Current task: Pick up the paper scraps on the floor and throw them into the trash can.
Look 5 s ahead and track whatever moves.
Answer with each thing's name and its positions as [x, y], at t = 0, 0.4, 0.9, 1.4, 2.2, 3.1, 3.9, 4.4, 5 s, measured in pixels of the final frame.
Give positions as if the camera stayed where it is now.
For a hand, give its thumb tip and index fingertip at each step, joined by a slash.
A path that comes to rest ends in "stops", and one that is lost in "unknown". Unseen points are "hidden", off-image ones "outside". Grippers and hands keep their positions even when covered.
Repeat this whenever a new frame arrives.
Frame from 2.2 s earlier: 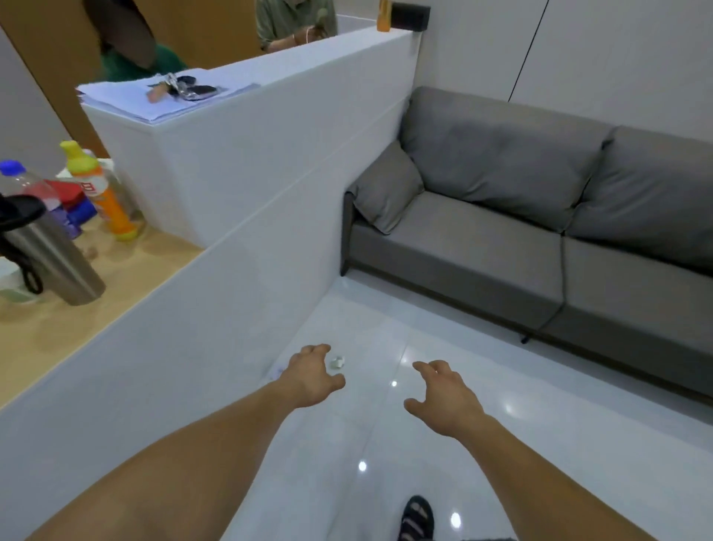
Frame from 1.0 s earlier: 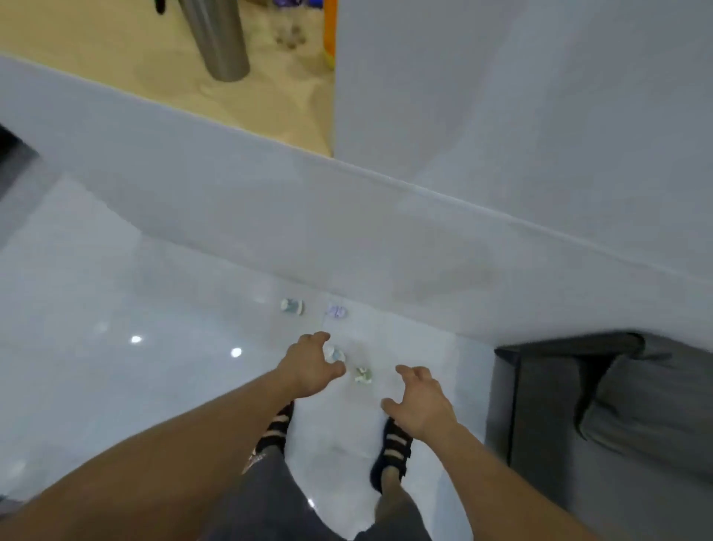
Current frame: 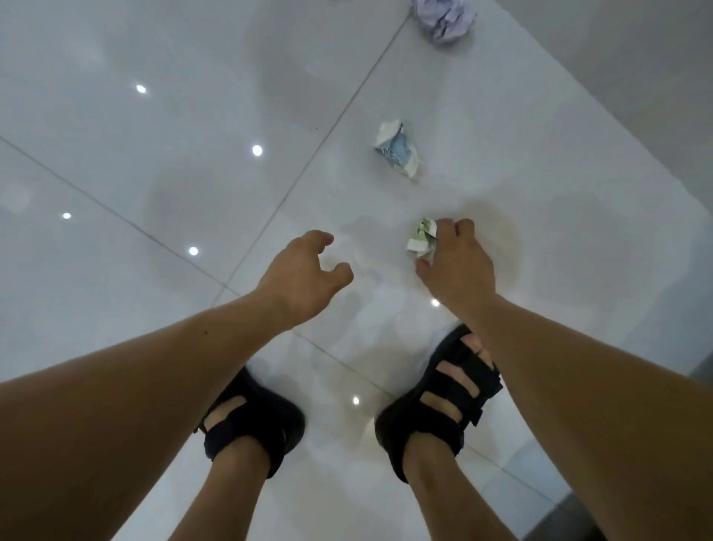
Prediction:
crumpled green and white paper scrap: [423, 238] [348, 247] [231, 276] outside hidden hidden hidden hidden hidden
small crumpled blue and white paper scrap: [397, 148] [397, 148] [384, 165] outside hidden hidden hidden hidden hidden
left hand: [349, 262]/[330, 231] [357, 245]/[342, 228] [245, 273]/[229, 264] outside unknown
right hand: [421, 259]/[439, 230] [337, 285]/[362, 218] [379, 179]/[377, 147] outside unknown

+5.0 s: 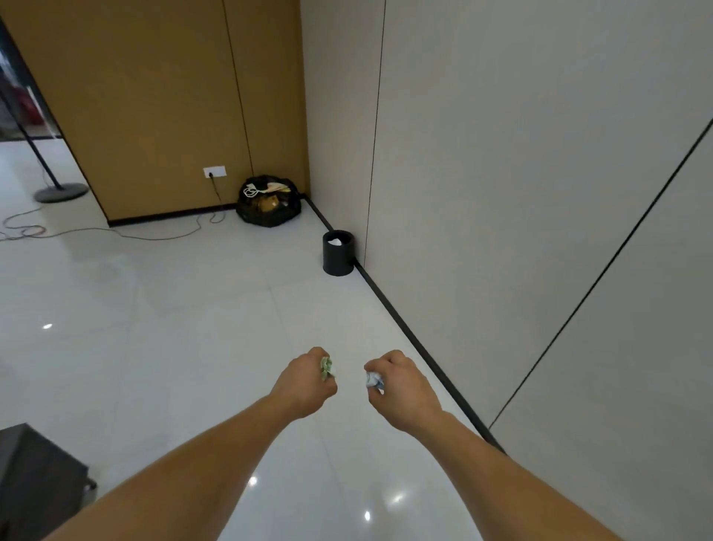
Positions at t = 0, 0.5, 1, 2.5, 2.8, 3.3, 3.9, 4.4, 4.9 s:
crumpled green and white paper scrap: [326, 368] [325, 262] [323, 204] [333, 209] [337, 230] [336, 237] [336, 237] hidden hidden
small crumpled blue and white paper scrap: [375, 382] [362, 272] [349, 217] [338, 212] [341, 234] hidden hidden hidden hidden
left hand: [332, 378]/[327, 361] [329, 266]/[326, 261] [325, 207]/[322, 204] [333, 207]/[334, 207] [337, 228]/[337, 227] [333, 229]/[332, 225] [334, 184]/[336, 181] [341, 169]/[350, 167] [339, 178]/[353, 179]
right hand: [372, 381]/[365, 363] [359, 269]/[355, 263] [347, 215]/[345, 212] [336, 211]/[337, 212] [340, 233]/[341, 233] [340, 235]/[346, 230] [337, 191]/[346, 189] [340, 176]/[354, 174] [335, 186]/[349, 188]

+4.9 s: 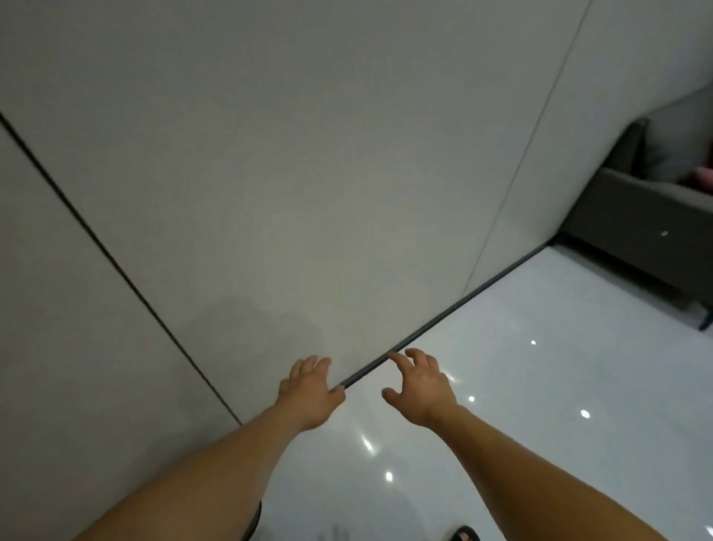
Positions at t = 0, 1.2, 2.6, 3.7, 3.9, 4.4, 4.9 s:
left hand: [342, 384]/[325, 354] [711, 273]/[699, 258] outside outside outside outside outside
right hand: [382, 387]/[392, 350] outside outside outside outside outside outside

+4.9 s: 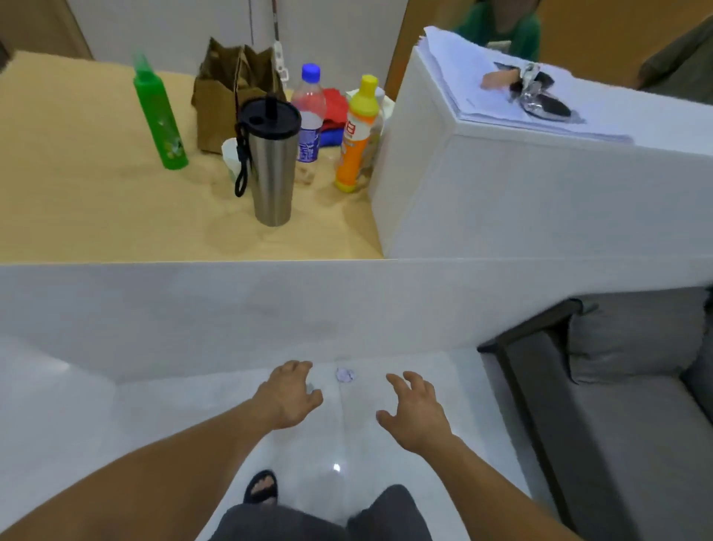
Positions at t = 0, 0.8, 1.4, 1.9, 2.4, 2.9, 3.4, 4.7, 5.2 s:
crumpled lavender paper ball: [344, 375] [344, 375] [345, 400] [316, 455] [306, 477] outside outside hidden hidden
flattened blue and white paper cup: [310, 388] [310, 388] [310, 388] [310, 388] [315, 424] [242, 534] outside hidden hidden
left hand: [321, 389]/[307, 359] [336, 419]/[317, 421] [343, 425]/[333, 431] [318, 450]/[317, 454] [314, 471]/[309, 476] outside outside unknown
right hand: [378, 407]/[392, 369] [360, 393]/[350, 374] [348, 408]/[338, 397] [317, 407]/[300, 392] [320, 426]/[308, 424] [249, 535]/[229, 537] outside unknown

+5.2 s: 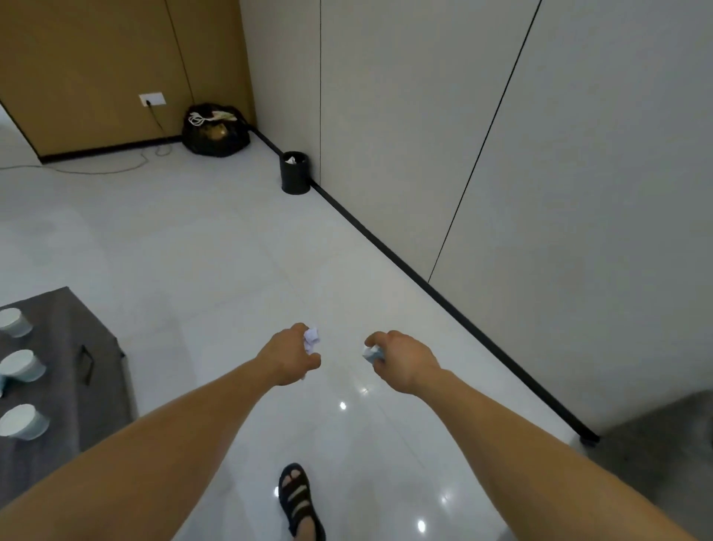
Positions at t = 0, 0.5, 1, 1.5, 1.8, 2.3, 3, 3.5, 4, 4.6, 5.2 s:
crumpled lavender paper ball: [311, 338] [296, 213] [296, 156] [281, 115] [281, 105] [277, 88] [281, 106] [292, 150] [286, 129] [277, 101] hidden
flattened blue and white paper cup: [373, 354] [338, 231] [328, 165] [308, 126] [303, 114] [293, 96] [291, 114] [297, 154] [298, 157] [298, 157] hidden
left hand: [314, 356]/[313, 341] [299, 223]/[298, 218] [301, 162]/[297, 160] [286, 119]/[281, 118] [285, 108]/[281, 107] [281, 91]/[277, 91] [283, 106]/[282, 107] [291, 150]/[293, 148] [288, 156]/[290, 149] [277, 102]/[278, 99] [292, 85]/[303, 82]
right hand: [378, 356]/[367, 339] [340, 228]/[333, 222] [330, 161]/[323, 159] [309, 122]/[304, 121] [305, 112]/[300, 111] [294, 94]/[290, 94] [291, 110]/[290, 113] [295, 153]/[297, 154] [293, 156]/[300, 152] [282, 104]/[291, 105] [294, 90]/[308, 89]

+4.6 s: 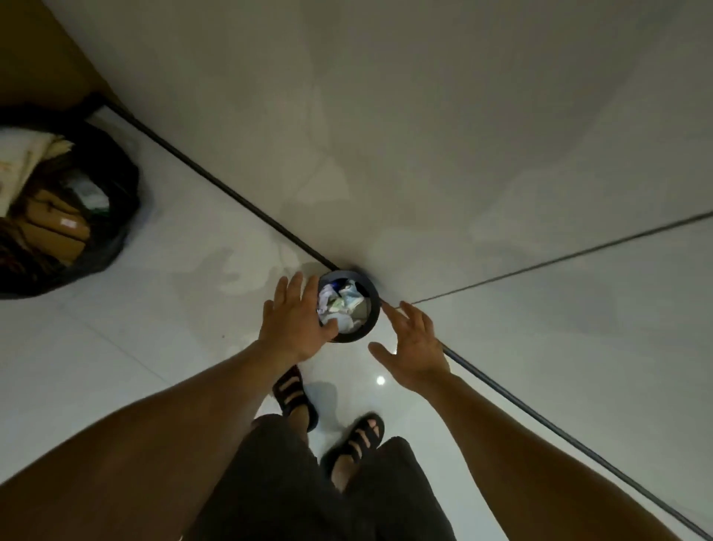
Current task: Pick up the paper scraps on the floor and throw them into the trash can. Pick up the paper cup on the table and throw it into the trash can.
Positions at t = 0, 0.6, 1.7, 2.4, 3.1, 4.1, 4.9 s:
left hand: [337, 316]/[313, 270] [559, 491]/[571, 402] outside unknown
right hand: [370, 340]/[387, 299] [586, 530]/[641, 488] outside unknown

